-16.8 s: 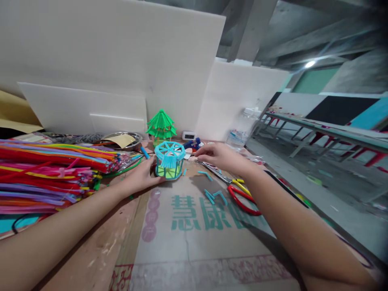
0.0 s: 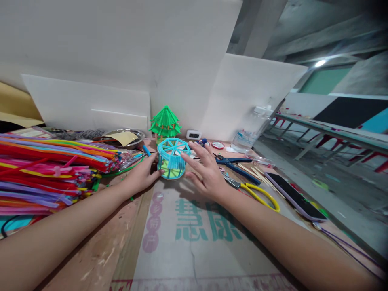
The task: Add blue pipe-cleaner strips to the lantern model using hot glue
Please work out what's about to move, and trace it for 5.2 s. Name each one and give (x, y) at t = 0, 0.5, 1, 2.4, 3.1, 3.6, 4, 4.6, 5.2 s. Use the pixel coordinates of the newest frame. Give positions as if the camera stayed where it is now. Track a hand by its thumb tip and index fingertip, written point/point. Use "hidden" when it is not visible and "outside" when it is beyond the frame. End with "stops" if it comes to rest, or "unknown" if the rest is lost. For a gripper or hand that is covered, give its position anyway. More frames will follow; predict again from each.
left hand: (164, 171)/(167, 155) (163, 170)/(167, 159) (161, 143)/(164, 143) (178, 152)/(175, 157) (178, 156)/(174, 160) (182, 157)/(176, 160) (182, 157)/(176, 162) (175, 154)/(172, 158) (171, 151)/(170, 154)
right hand: (186, 173)/(179, 155) (195, 162)/(195, 154) (183, 170)/(184, 175) (184, 169)/(184, 175) (184, 170)/(185, 176) (184, 170)/(186, 176) (184, 170)/(187, 177) (184, 170)/(183, 175) (184, 169)/(184, 175)

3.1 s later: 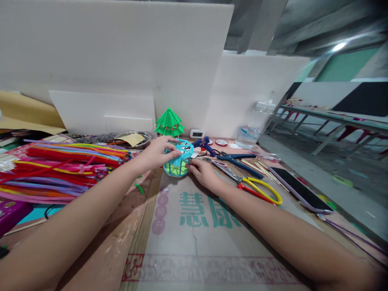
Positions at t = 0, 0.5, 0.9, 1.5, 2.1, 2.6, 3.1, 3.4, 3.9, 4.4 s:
left hand: (181, 152)/(177, 157) (184, 153)/(180, 157) (184, 154)/(179, 158) (178, 151)/(176, 155) (174, 148)/(174, 152) (177, 147)/(178, 151) (180, 153)/(179, 155) (177, 147)/(180, 150) (172, 151)/(179, 151) (172, 149)/(177, 150)

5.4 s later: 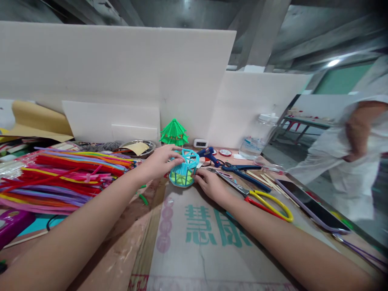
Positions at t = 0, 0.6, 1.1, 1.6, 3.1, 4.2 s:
left hand: (183, 159)/(184, 162) (181, 164)/(184, 165) (184, 181)/(187, 166) (189, 175)/(187, 175) (173, 180)/(173, 182) (176, 183)/(174, 182)
right hand: (194, 176)/(192, 181) (194, 175)/(195, 182) (194, 175)/(193, 181) (195, 173)/(193, 174) (199, 167)/(202, 174) (237, 170)/(236, 168)

